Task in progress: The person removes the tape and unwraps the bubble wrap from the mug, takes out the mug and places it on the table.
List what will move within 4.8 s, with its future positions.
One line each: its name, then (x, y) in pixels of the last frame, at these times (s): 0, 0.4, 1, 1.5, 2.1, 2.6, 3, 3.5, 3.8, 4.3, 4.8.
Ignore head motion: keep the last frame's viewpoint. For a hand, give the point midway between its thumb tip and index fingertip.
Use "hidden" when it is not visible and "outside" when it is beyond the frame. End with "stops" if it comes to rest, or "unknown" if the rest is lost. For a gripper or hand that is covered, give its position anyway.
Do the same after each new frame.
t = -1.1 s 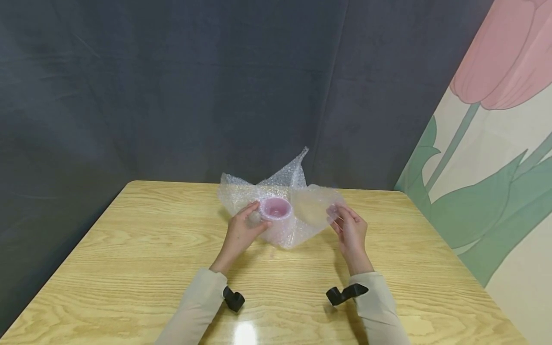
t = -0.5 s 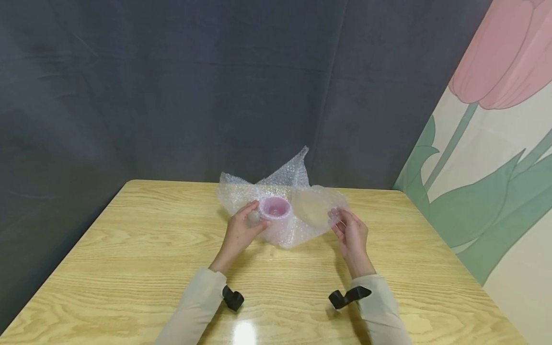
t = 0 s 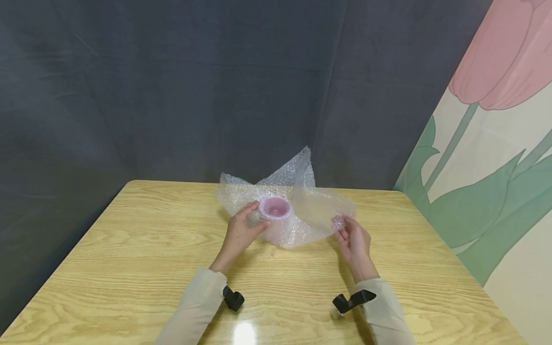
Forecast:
right hand: (350, 215) (351, 222) (352, 225) (353, 228) (353, 228) (356, 224) (356, 223) (364, 220) (378, 214) (374, 197) (332, 190)

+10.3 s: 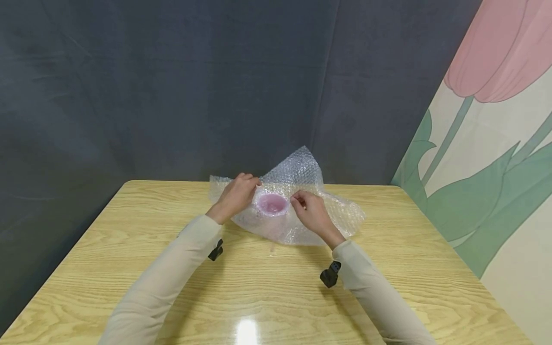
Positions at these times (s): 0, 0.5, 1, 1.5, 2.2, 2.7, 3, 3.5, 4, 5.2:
left hand: (264, 186) (266, 189) (266, 190) (263, 188) (258, 187) (256, 187) (256, 187) (254, 187) (252, 189) (246, 189)

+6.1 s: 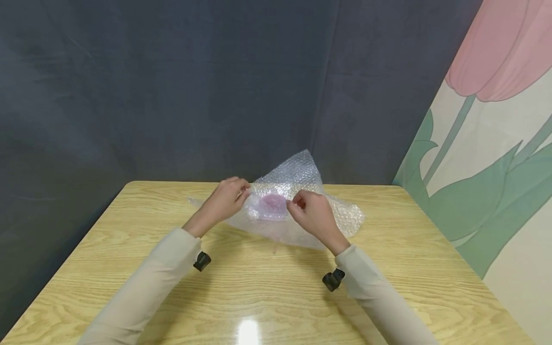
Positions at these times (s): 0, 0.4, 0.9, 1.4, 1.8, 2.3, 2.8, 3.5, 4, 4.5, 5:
clear bubble wrap sheet: (279, 206) (279, 206) (279, 206) (280, 206) (280, 206) (279, 206) (279, 207) (277, 209) (277, 212) (276, 216) (272, 221)
left hand: (257, 191) (258, 193) (257, 194) (257, 192) (253, 192) (250, 193) (244, 201) (237, 218) (233, 233) (231, 245) (225, 258)
right hand: (298, 204) (298, 211) (296, 207) (298, 204) (301, 202) (302, 203) (300, 208) (299, 221) (298, 235) (296, 250) (290, 264)

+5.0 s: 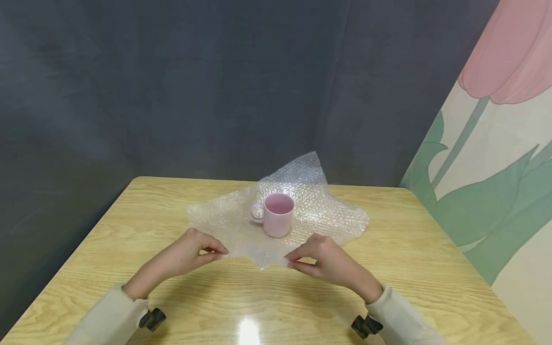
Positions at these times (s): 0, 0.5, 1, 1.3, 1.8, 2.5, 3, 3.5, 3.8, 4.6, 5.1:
clear bubble wrap sheet: (277, 220) (274, 229) (272, 232) (270, 235) stops
left hand: (230, 257) (227, 263) (227, 271) (219, 282) (226, 284) (232, 255) (235, 235) (237, 219) (240, 209) (251, 193) (254, 192)
right hand: (295, 265) (291, 278) (288, 289) (286, 297) (284, 304) (286, 276) (295, 246) (306, 221) (310, 211) (320, 204) (322, 209)

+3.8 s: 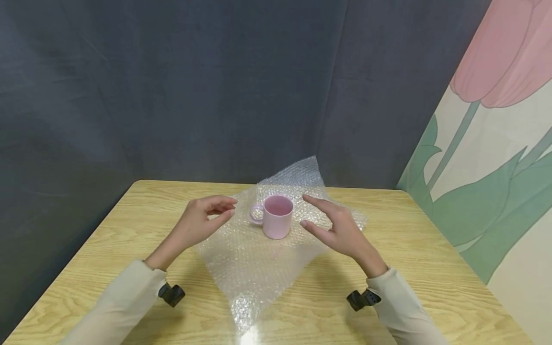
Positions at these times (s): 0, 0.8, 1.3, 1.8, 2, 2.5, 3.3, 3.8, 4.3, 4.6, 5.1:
left hand: (241, 210) (252, 195) (254, 193) (258, 194) (258, 194) (259, 194) (264, 201) (265, 207) stops
right hand: (309, 211) (319, 205) (320, 209) (320, 214) (320, 217) (319, 223) (314, 230) (312, 233) stops

